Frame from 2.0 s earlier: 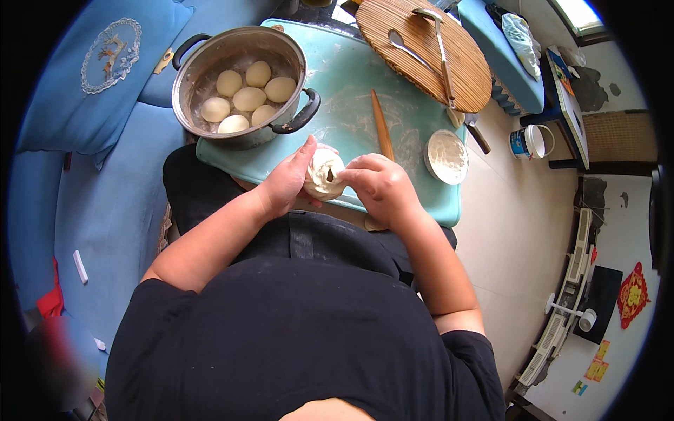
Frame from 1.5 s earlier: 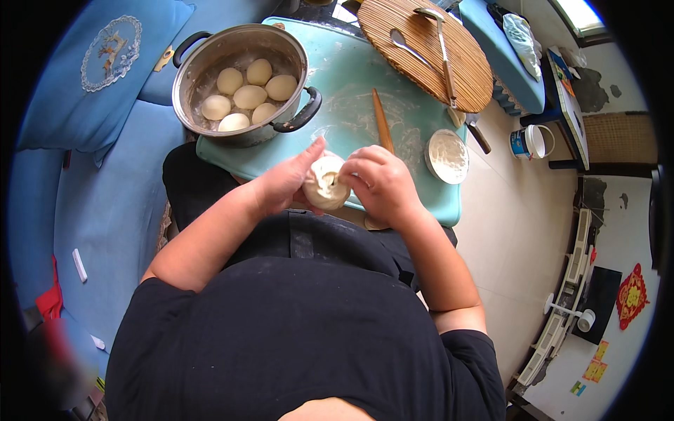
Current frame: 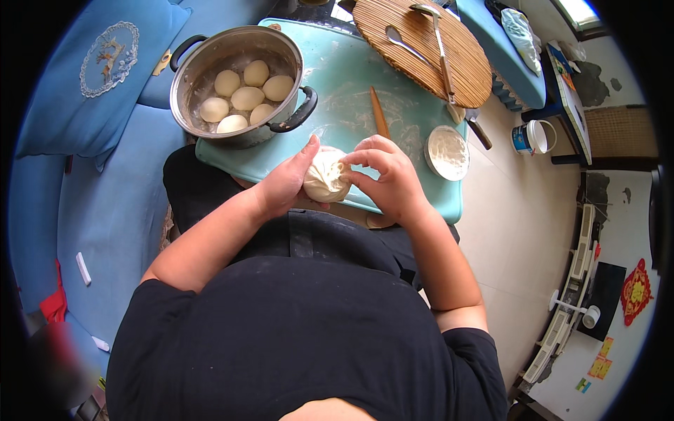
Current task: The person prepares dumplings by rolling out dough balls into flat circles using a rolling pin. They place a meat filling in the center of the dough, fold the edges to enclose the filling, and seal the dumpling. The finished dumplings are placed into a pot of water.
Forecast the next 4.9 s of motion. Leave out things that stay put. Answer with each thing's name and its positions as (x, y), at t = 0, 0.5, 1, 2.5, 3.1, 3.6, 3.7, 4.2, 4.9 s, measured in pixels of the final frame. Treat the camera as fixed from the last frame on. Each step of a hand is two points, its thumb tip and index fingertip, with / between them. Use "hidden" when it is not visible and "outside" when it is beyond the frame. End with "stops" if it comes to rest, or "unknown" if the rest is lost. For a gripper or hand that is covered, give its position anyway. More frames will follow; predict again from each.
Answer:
white filled dough bun: (326, 175) (326, 176) (331, 179) (338, 161) (338, 168) (346, 162) (347, 163) (353, 161) (371, 173)
left hand: (314, 136)/(345, 158) (304, 130)/(351, 153) (316, 131)/(355, 149) (344, 172)/(350, 130) (342, 157)/(354, 126) (355, 181)/(359, 130) (355, 180)/(360, 131) (357, 187)/(359, 127) (379, 183)/(378, 126)
right hand: (349, 174)/(350, 164) (342, 185)/(327, 155) (325, 193)/(323, 145) (366, 126)/(339, 125) (361, 135)/(339, 134) (368, 131)/(345, 131) (370, 133)/(348, 131) (364, 152)/(351, 127) (403, 134)/(354, 117)

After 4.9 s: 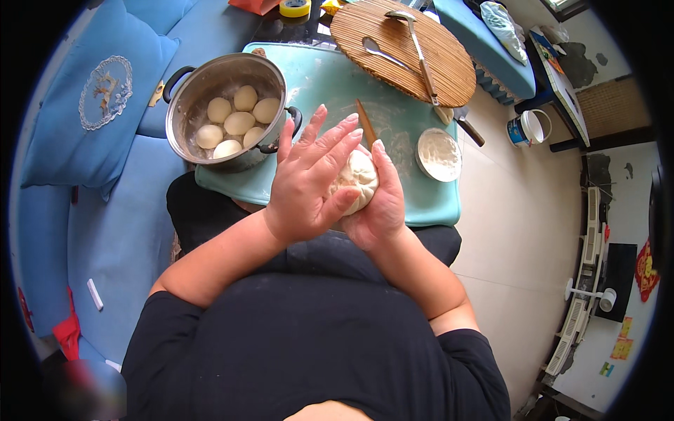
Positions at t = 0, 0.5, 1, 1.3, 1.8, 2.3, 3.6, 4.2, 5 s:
white filled dough bun: (353, 182) (349, 176) (357, 180) (341, 173) (339, 176) (337, 179) (325, 170) (343, 174) hidden
left hand: (359, 190)/(354, 137) (353, 182)/(360, 144) (362, 182)/(361, 157) (338, 159)/(352, 146) (355, 182)/(362, 171) (325, 151)/(342, 141) (301, 139)/(328, 141) (334, 166)/(341, 144) (314, 154)/(334, 155)
right hand: (381, 141)/(333, 131) (369, 144)/(330, 134) (368, 144)/(337, 140) (363, 143)/(337, 136) (354, 152)/(336, 151) (353, 148)/(331, 144) (351, 153)/(338, 141) (361, 145)/(337, 144) (315, 188)/(310, 168)

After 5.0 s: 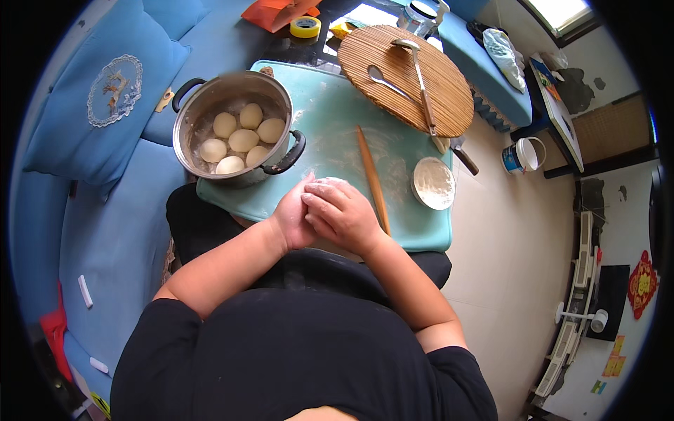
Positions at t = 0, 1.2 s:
right hand: (315, 211)/(312, 192) (302, 217)/(310, 184)

